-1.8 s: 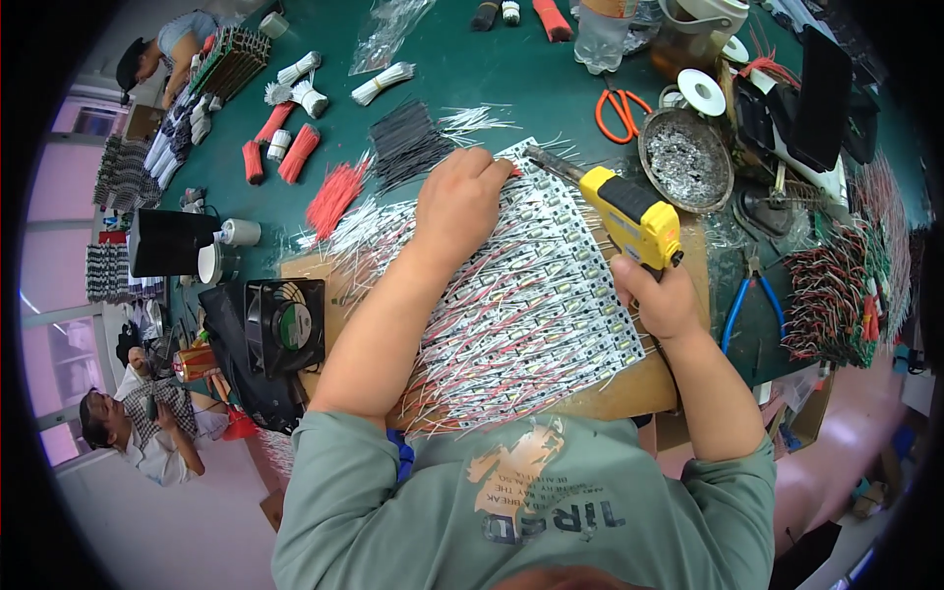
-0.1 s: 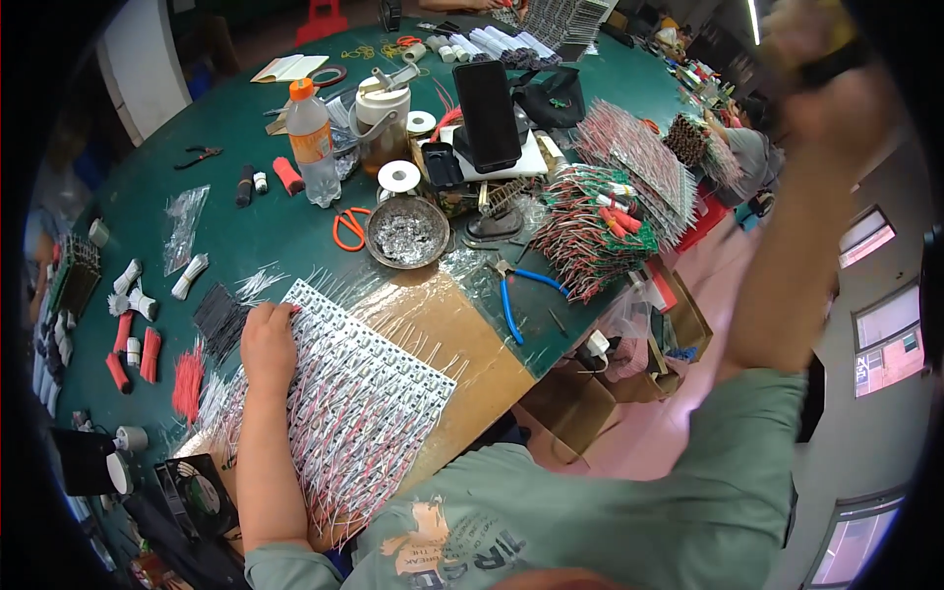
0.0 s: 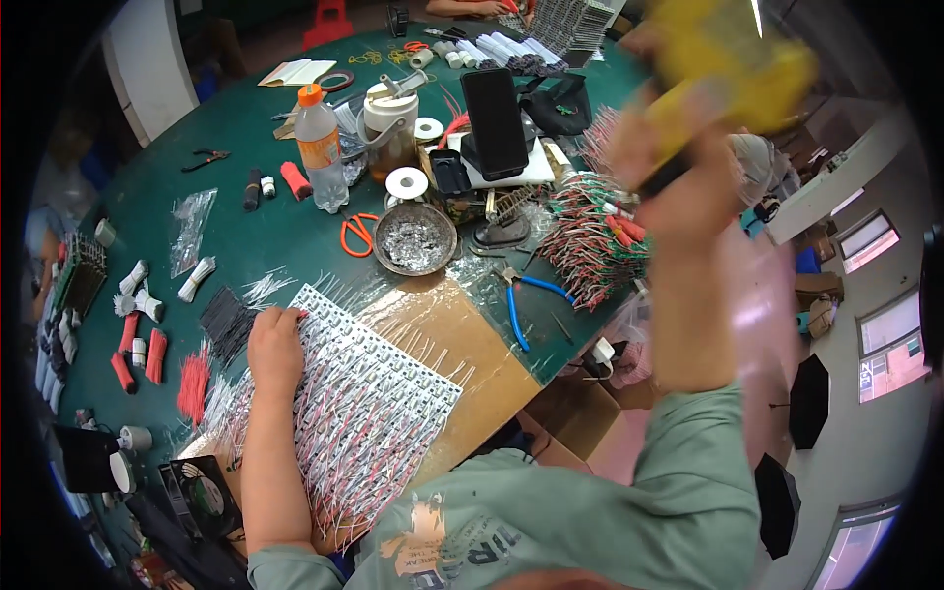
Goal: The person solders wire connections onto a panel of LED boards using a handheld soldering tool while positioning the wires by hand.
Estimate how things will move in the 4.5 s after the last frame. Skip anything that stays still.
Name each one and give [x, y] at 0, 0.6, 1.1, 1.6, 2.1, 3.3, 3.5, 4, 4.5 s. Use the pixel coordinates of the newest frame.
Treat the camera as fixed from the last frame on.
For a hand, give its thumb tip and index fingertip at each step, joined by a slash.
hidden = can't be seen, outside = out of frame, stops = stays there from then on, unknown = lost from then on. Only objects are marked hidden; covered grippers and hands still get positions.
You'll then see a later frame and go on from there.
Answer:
yellow soldering gun: [723, 71] [397, 265] [385, 288] [382, 288] [391, 280] [395, 305] [394, 304] [381, 303] [377, 306]
left hand: [291, 322]/[295, 310] [297, 320]/[303, 308] [297, 325]/[302, 311] [296, 325]/[301, 310] [297, 324]/[302, 310] [306, 329]/[313, 318] [308, 328]/[313, 317] [298, 327]/[304, 316] [295, 329]/[300, 319]
right hand: [704, 107]/[662, 123] [397, 306]/[398, 304] [392, 324]/[394, 320] [388, 324]/[390, 319] [396, 320]/[393, 312] [402, 343]/[403, 338] [402, 343]/[400, 335] [391, 345]/[383, 329] [388, 346]/[378, 329]

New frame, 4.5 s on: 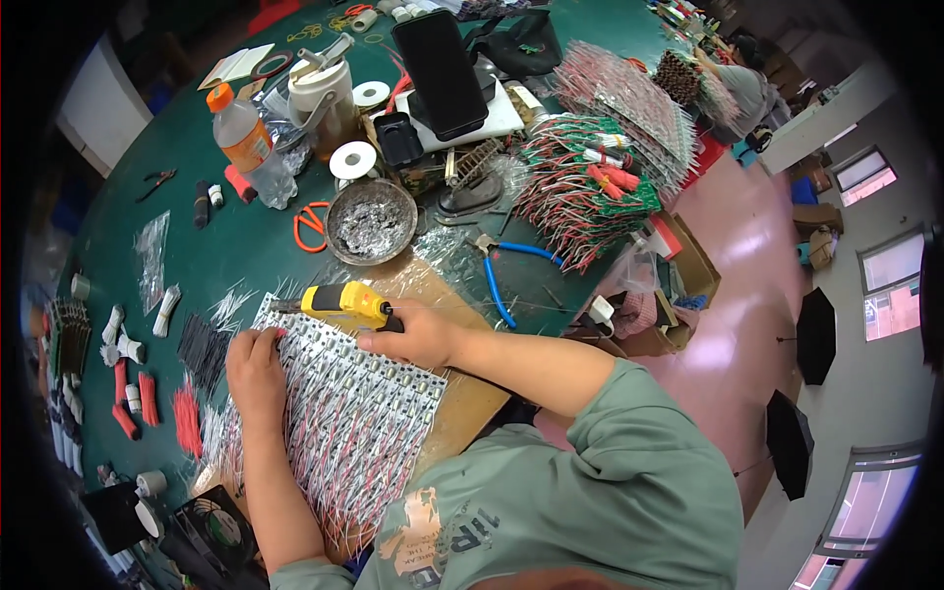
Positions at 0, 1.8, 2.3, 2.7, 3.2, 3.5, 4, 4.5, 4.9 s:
yellow soldering gun: [342, 305] [379, 310] [379, 305] [375, 310] [382, 302] [391, 313] [406, 324] [399, 325] [397, 325]
small bunch of red wires: [280, 335] [300, 337] [300, 336] [300, 338] [300, 337] [300, 338] [311, 342] stops
left hand: [269, 343]/[272, 332] [293, 348]/[295, 337] [293, 349]/[295, 336] [293, 349]/[294, 338] [292, 349]/[295, 337] [291, 350]/[293, 338] [300, 354]/[304, 342] stops
right hand: [360, 349]/[349, 328] [392, 351]/[386, 335] [392, 346]/[389, 340] [391, 352]/[386, 340] [395, 349]/[387, 337] [412, 367]/[404, 350] [421, 372]/[408, 348] [413, 371]/[399, 345] [413, 370]/[400, 348]

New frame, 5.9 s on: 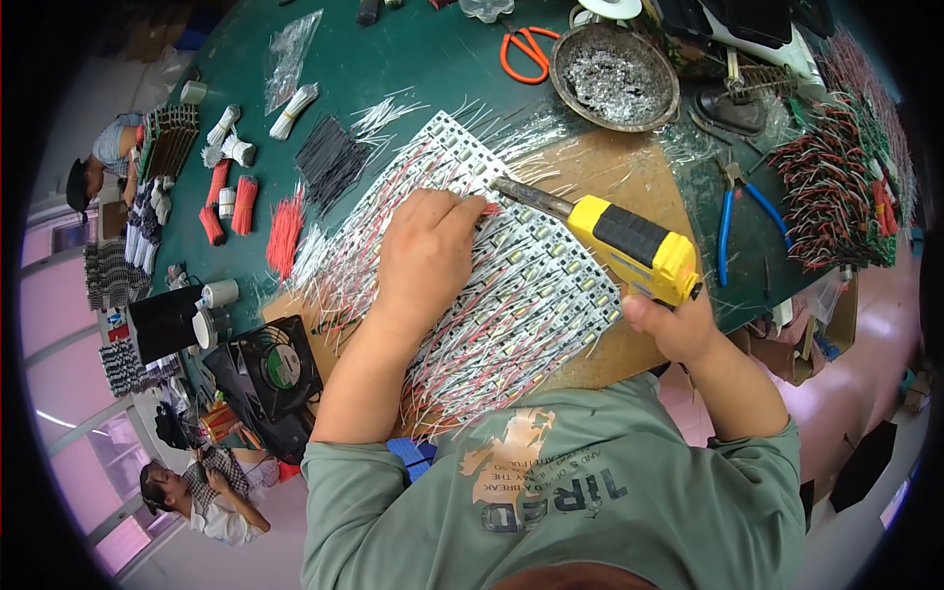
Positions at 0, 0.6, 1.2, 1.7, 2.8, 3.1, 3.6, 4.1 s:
yellow soldering gun: [630, 246] [617, 244] [643, 248] [652, 271] [659, 265] [678, 264] [670, 260] [676, 264]
small bunch of red wires: [490, 209] [491, 210] [492, 210] [508, 226] [514, 226] stops
left hand: [472, 217]/[481, 205] [472, 220]/[484, 206] [473, 219]/[484, 207] [483, 238]/[500, 221] [492, 242]/[506, 226] stops
right hand: [621, 311]/[611, 269] [611, 303]/[605, 265] [628, 314]/[623, 280] [637, 330]/[634, 288] [639, 323]/[635, 289] [655, 326]/[643, 267] stops

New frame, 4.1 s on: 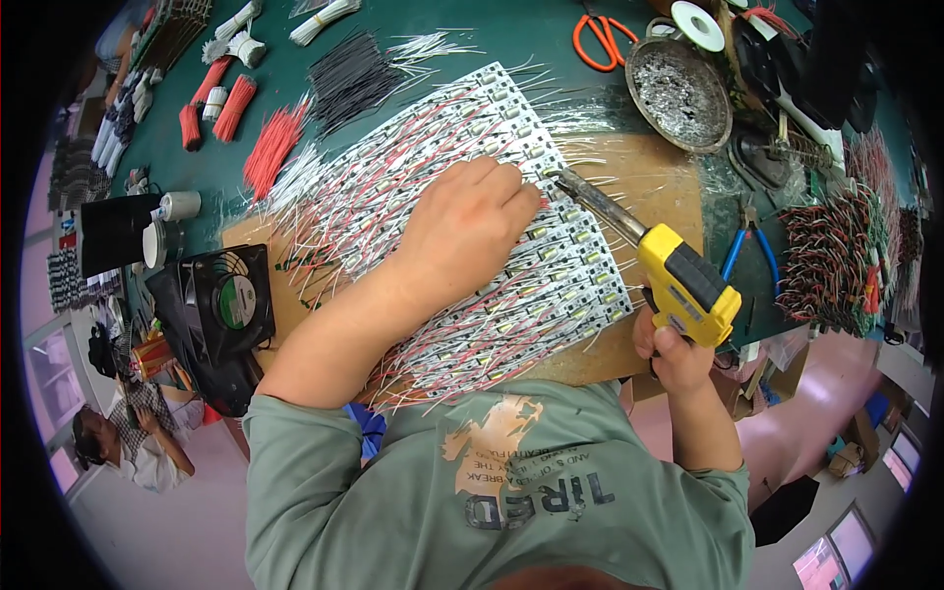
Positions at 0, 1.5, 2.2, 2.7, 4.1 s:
yellow soldering gun: [684, 282] [671, 308] [668, 309] [673, 309] [681, 338]
small bunch of red wires: [543, 202] [551, 223] [551, 224] [551, 224] [558, 245]
left hand: [511, 214]/[531, 201] [518, 233]/[542, 215] [522, 234]/[544, 215] [524, 232]/[545, 216] [519, 255]/[553, 234]
right hand: [654, 335]/[646, 276] [637, 358]/[641, 323] [633, 356]/[638, 323] [641, 360]/[642, 324] [644, 386]/[640, 363]

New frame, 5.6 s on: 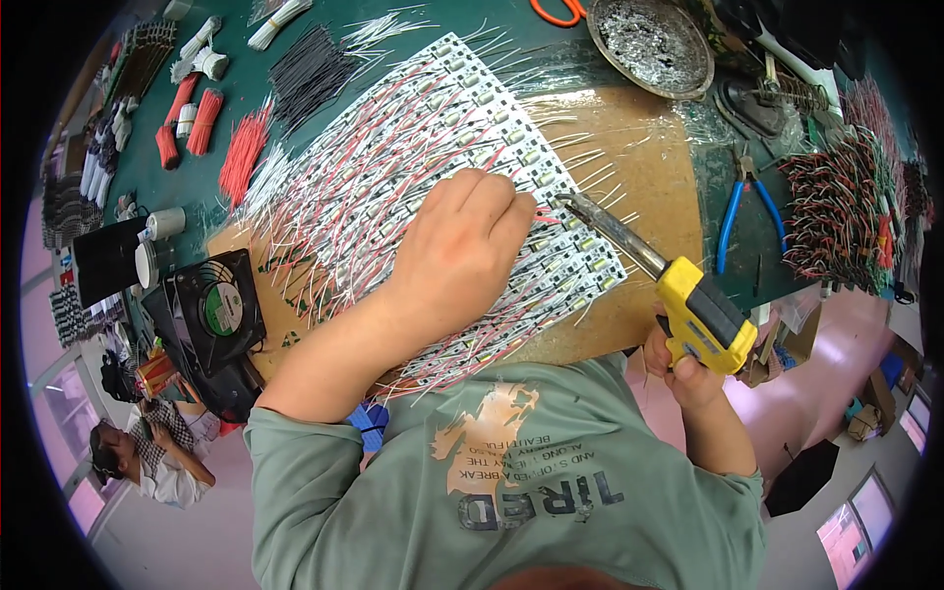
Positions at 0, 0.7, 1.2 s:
small bunch of red wires: [543, 220] [551, 241] [551, 242]
left hand: [507, 225]/[531, 204] [515, 243]/[542, 224] [517, 246]/[541, 223]
right hand: [680, 369]/[664, 356] [661, 369]/[658, 365] [656, 365]/[654, 362]

